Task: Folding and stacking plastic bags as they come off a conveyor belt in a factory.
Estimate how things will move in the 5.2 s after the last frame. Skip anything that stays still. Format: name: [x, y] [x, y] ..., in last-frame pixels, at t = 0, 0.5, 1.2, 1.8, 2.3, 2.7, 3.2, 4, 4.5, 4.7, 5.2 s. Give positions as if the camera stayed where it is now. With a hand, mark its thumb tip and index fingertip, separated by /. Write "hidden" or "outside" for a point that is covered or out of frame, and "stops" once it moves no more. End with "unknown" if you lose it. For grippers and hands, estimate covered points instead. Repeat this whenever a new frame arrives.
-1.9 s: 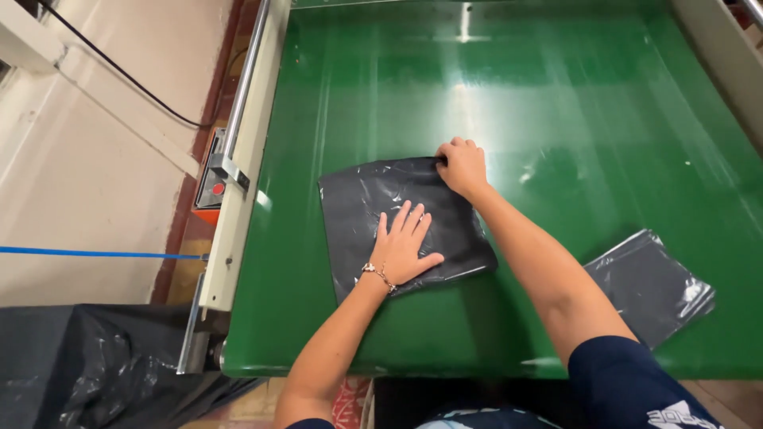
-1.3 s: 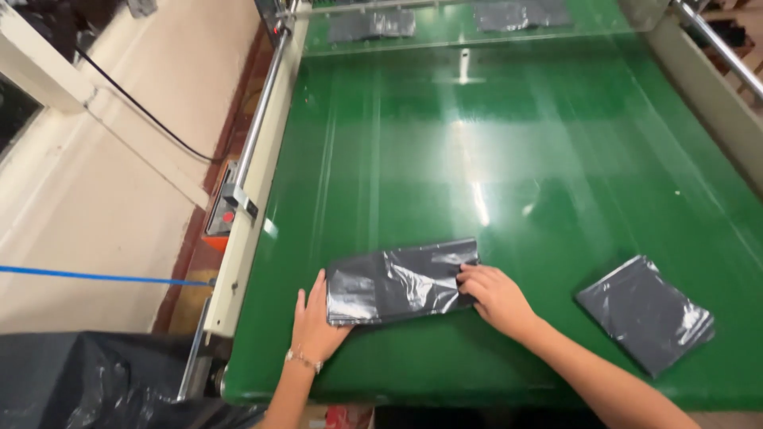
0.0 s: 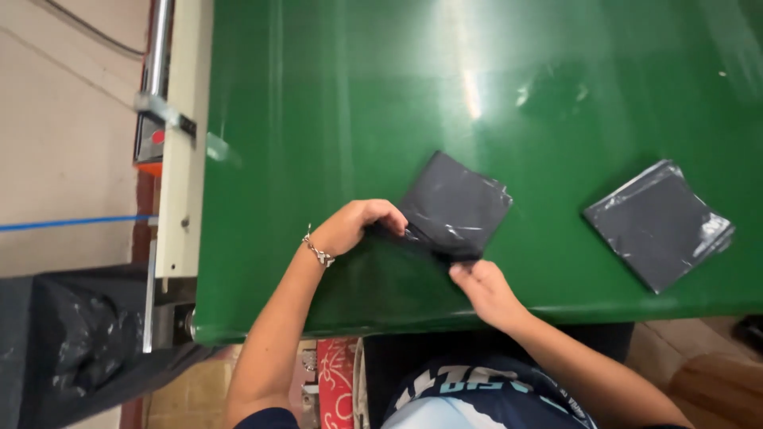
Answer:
folded black plastic bag: [449, 214] [455, 205] [678, 216] [666, 228] [751, 308] outside outside hidden hidden hidden hidden
folded black plastic bag: [658, 224] [658, 224] [670, 232] [680, 238] [737, 305] outside hidden hidden hidden hidden hidden
left hand: [391, 208]/[403, 227] [417, 189]/[404, 186] [643, 178]/[618, 171] [649, 199]/[639, 176] outside [612, 270]/[618, 262] [563, 274]/[565, 275] [340, 213]/[341, 213] [373, 191]/[374, 190] [385, 201]/[384, 201] [407, 229]/[408, 227]
right hand: [456, 270]/[436, 261] [475, 238]/[463, 224] [687, 236]/outside [680, 245]/outside outside outside outside [586, 285]/[583, 280] [570, 297]/[565, 296] [563, 296]/[558, 295] [539, 292]/[537, 286]

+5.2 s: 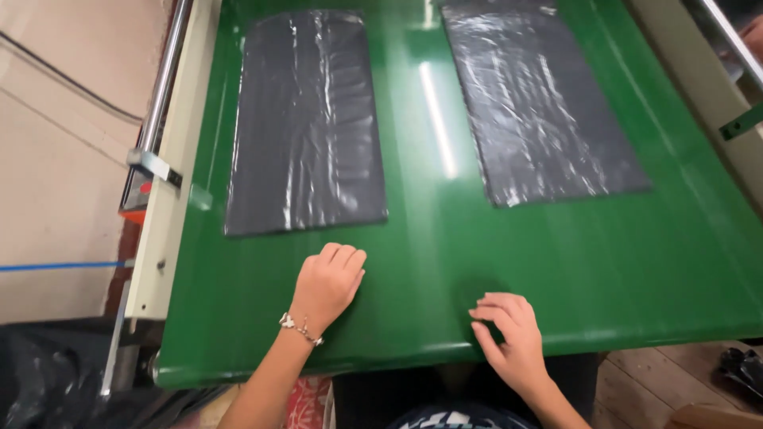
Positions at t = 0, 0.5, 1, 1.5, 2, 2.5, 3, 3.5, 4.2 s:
flat black plastic bag: [308, 125] [308, 125] [308, 125] [308, 125] [289, 237] [293, 248] [329, 236] [448, 219] [470, 224]
left hand: [356, 266]/[357, 263] [375, 366]/[364, 330] [188, 216]/[149, 204] [178, 202]/[143, 193] [363, 354]/[351, 323] [305, 311]/[300, 309] [395, 348]/[408, 345] [508, 383]/[497, 373] [382, 357]/[382, 357]
right hand: [475, 322]/[473, 316] [398, 359]/[385, 326] [392, 372]/[383, 324] [385, 367]/[380, 323] [373, 320]/[378, 319] [385, 349]/[380, 316] [395, 194]/[407, 173] [513, 196]/[528, 168] [440, 216]/[448, 189]

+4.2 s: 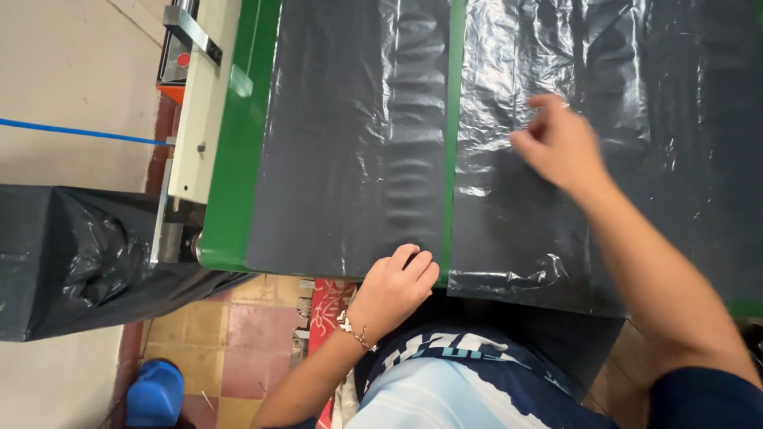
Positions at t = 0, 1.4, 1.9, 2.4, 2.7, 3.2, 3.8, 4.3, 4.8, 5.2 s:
flat black plastic bag: [355, 133] [353, 133] [356, 128] [355, 129] [352, 123] [437, 127] [545, 145] [542, 149] [559, 143] [559, 143]
flat black plastic bag: hidden hidden hidden hidden hidden [357, 133] [357, 133] [357, 133] [357, 133] [353, 160]
left hand: [426, 275]/[426, 274] [431, 272]/[418, 264] [399, 260]/[406, 263] [382, 258]/[391, 253] [394, 266]/[404, 266] [523, 284]/[525, 280] [648, 298]/[629, 306] [434, 286]/[428, 266] [428, 271]/[423, 269] [407, 262]/[410, 265]
right hand: [516, 136]/[532, 104] [431, 140]/[446, 122] [432, 117]/[452, 112] [422, 125]/[445, 130] [424, 99]/[450, 98] [535, 64]/[532, 35] [638, 76]/[635, 52] [572, 81]/[580, 58] [450, 174]/[448, 162] [446, 197]/[445, 191]

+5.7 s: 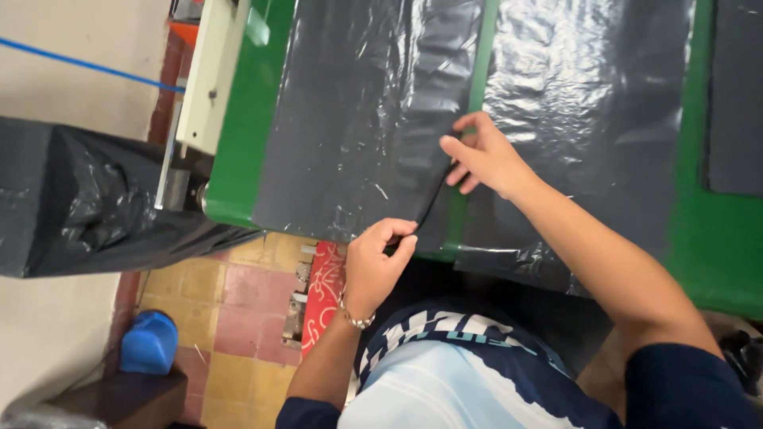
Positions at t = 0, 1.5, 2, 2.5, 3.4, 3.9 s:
flat black plastic bag: [367, 113] [417, 101] [548, 122] [558, 123] [549, 139] [549, 139]
left hand: [412, 236]/[413, 232] [512, 270]/[505, 274] [619, 297]/[628, 299] [611, 299]/[624, 298] [374, 72]/[338, 16] [363, 65]/[329, 71]
right hand: [442, 140]/[457, 129] [515, 11]/outside [659, 53]/[699, 19] [677, 62]/[713, 34] [603, 96]/[656, 41] [547, 125]/[586, 68]

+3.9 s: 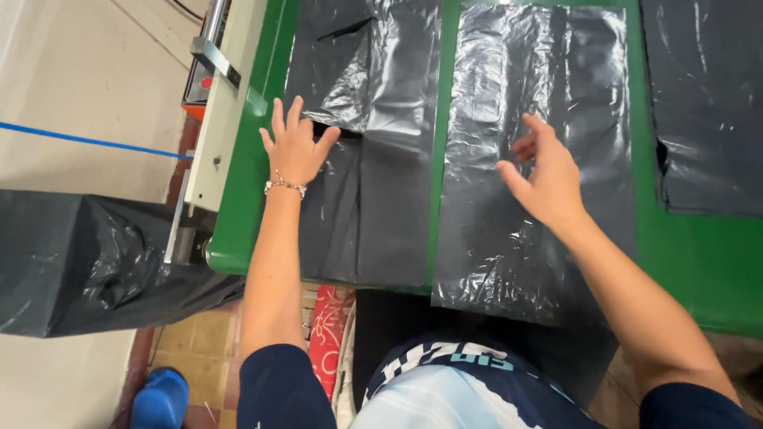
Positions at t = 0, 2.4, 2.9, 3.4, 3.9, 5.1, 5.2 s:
left hand: [341, 129]/[314, 135] outside outside [606, 411]/[602, 411] outside [619, 372]/[610, 368] [611, 365]/[608, 363]
right hand: [502, 167]/[527, 118] [657, 427]/outside outside outside outside outside outside

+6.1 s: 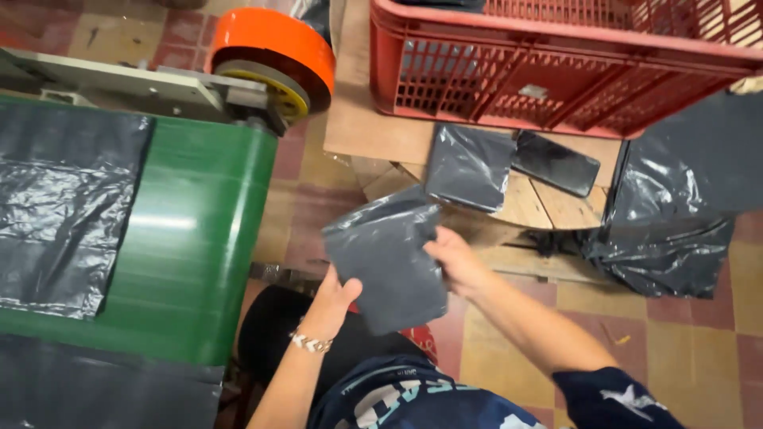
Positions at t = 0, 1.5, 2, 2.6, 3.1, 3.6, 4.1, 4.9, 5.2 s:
loosely folded black plastic bag: [387, 260] [647, 214] [647, 184] [642, 180] [629, 169] [444, 289] [425, 274] [465, 227] [465, 227]
left hand: [361, 281]/[350, 243] [409, 300]/[412, 288] [407, 310]/[411, 300] [417, 263]/[419, 251] [432, 267]/[428, 244] [401, 288]/[390, 256] [371, 303]/[348, 281] [401, 323]/[398, 304] [402, 331]/[403, 310]
right hand: [419, 244]/[416, 236] [673, 234]/[690, 241] [640, 183]/[705, 184] [617, 166]/[662, 172] [639, 165]/[668, 163] [444, 287]/[461, 229] [432, 278]/[437, 274] [588, 239]/[609, 243] [605, 255]/[597, 241]

